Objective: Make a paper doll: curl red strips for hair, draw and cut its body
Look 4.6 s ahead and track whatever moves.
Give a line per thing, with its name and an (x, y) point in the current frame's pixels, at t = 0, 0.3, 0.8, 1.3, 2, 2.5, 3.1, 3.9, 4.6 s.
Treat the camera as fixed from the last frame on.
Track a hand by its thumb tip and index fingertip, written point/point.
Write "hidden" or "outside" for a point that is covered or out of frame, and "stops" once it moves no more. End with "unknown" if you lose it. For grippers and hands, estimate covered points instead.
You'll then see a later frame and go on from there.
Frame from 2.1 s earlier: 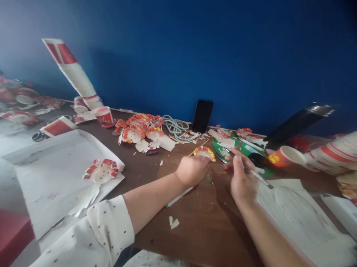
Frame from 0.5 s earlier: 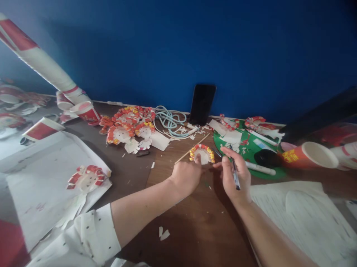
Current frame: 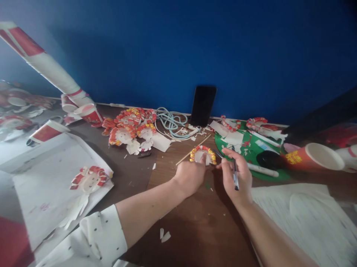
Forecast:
black ballpoint pen: (235, 171) (235, 173) (235, 171) (234, 172) (236, 174) (225, 172) (217, 170) (216, 170) (221, 171)
left hand: (207, 168)/(204, 153) (207, 168)/(204, 154) (208, 169)/(207, 155) (201, 170)/(198, 153) (195, 176)/(199, 160) (195, 174)/(198, 161) (195, 172)/(197, 164) (195, 173)/(198, 163) (196, 174)/(199, 161)
right hand: (223, 158)/(225, 150) (224, 160)/(225, 151) (224, 159)/(224, 151) (224, 159)/(223, 150) (224, 160)/(226, 145) (210, 163)/(207, 157) (204, 164)/(202, 159) (204, 165)/(203, 158) (209, 164)/(208, 158)

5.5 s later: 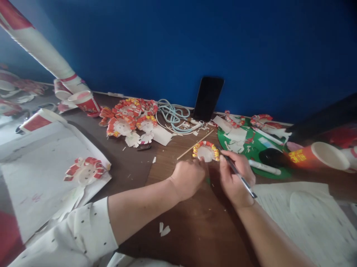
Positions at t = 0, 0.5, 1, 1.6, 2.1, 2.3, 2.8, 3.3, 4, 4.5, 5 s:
black ballpoint pen: (238, 174) (242, 170) (233, 159) (228, 166) (226, 168) (226, 168) (224, 169) (227, 165) stops
white paper rectangle: (162, 135) (162, 135) (162, 135) (162, 135) (162, 135) (162, 135) (162, 135) (166, 132) (183, 127) (204, 162) (203, 165)
left hand: (198, 171)/(202, 158) (211, 179)/(212, 176) (209, 190)/(210, 190) (208, 188)/(209, 190) (208, 188)/(208, 191) (208, 188)/(209, 190) (212, 183)/(211, 180) (170, 150)/(172, 147) (175, 147)/(181, 141) (191, 180)/(198, 179) (188, 182)/(196, 181)
right hand: (222, 159)/(222, 152) (228, 156)/(231, 146) (234, 156)/(230, 144) (232, 159)/(226, 148) (231, 159)/(226, 148) (232, 159)/(226, 148) (233, 160)/(226, 149) (235, 159)/(232, 144) (244, 155)/(243, 138) (267, 147)/(265, 138) (237, 143)/(242, 139)

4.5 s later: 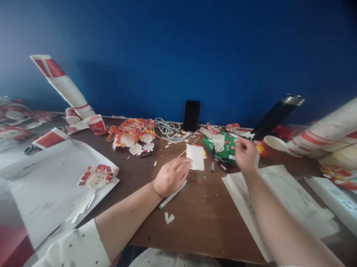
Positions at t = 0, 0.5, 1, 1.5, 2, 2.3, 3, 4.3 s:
white paper rectangle: (195, 157) (195, 158) (196, 176) (181, 167) (190, 175) (189, 175) (192, 178) (198, 171)
paper doll body template: (218, 141) (218, 141) (209, 150) (208, 161) (195, 179) (194, 180) (192, 178) (196, 173)
left hand: (187, 169)/(192, 167) (185, 170)/(191, 168) (191, 188)/(192, 187) (178, 178)/(177, 178) (183, 192)/(184, 193) (182, 191)/(184, 193) (190, 174)/(184, 181) (193, 169)/(190, 173)
right hand: (238, 143)/(236, 138) (219, 144)/(222, 142) (212, 148)/(214, 149) (212, 157)/(212, 160) (200, 173)/(199, 170) (198, 174)/(196, 170) (197, 175)/(195, 168) (195, 167)/(197, 175)

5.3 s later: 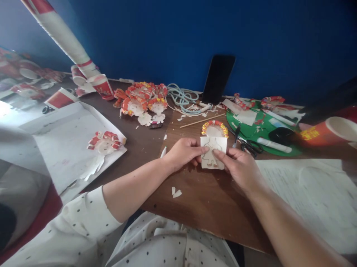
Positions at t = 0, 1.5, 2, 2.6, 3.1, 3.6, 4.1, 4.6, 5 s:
black ballpoint pen: (236, 136) (236, 136) (236, 136) (236, 136) (236, 136) (236, 136) (236, 136) (285, 122) (251, 152)
white paper rectangle: (213, 152) (206, 149) (205, 149) (206, 151) (205, 157) (207, 156) stops
paper doll body template: (211, 155) (205, 152) (204, 152) (204, 154) (205, 160) (207, 162) stops
left hand: (209, 148)/(204, 152) (209, 145)/(209, 144) (207, 144)/(207, 143) (208, 147)/(207, 146) (197, 148)/(203, 151) (202, 164)/(205, 163) (202, 165)/(202, 165) (202, 165)/(203, 165) (202, 167)/(207, 162)
right hand: (214, 149)/(213, 157) (205, 157)/(205, 160) (203, 159)/(205, 162) (208, 154)/(211, 158) (212, 159)/(213, 165) (209, 159)/(214, 159) (250, 134)/(239, 127) (262, 127)/(262, 124) (222, 151)/(222, 144)

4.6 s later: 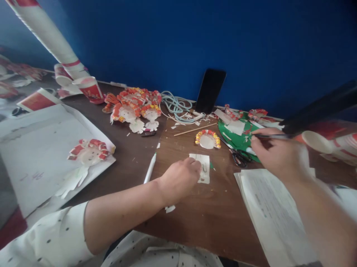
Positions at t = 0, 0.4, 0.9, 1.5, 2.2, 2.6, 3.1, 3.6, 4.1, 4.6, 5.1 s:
black ballpoint pen: (271, 136) (242, 162) (230, 162) (228, 162) (227, 162) (227, 163) (226, 162) (225, 163) (224, 163) (225, 164) (227, 165)
left hand: (195, 176)/(196, 175) (196, 177)/(200, 171) (199, 175)/(203, 168) (198, 175)/(203, 166) (197, 172)/(201, 162) stops
right hand: (250, 138)/(250, 135) (215, 161)/(215, 154) (209, 161)/(209, 156) (208, 160)/(209, 157) (208, 161)/(209, 157) (208, 160)/(208, 157) (208, 160)/(208, 157) (207, 160)/(207, 157) (207, 160)/(207, 158) (207, 161)/(207, 160) (208, 163)/(208, 161)

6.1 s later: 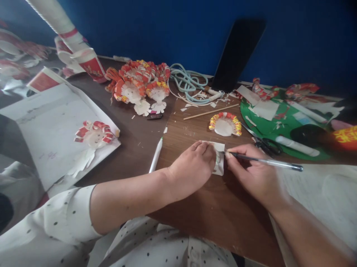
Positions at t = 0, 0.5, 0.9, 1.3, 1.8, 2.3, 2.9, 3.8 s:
black ballpoint pen: (261, 160) (262, 161) (262, 161) (265, 161) (260, 161) (260, 161) (262, 168) (263, 175)
right hand: (228, 156)/(228, 154) (229, 155)/(229, 155) (229, 155)/(229, 155) (229, 155)/(229, 154) (227, 156)/(227, 155) (228, 156)/(228, 156) (227, 161)/(228, 160) (227, 166)/(228, 164)

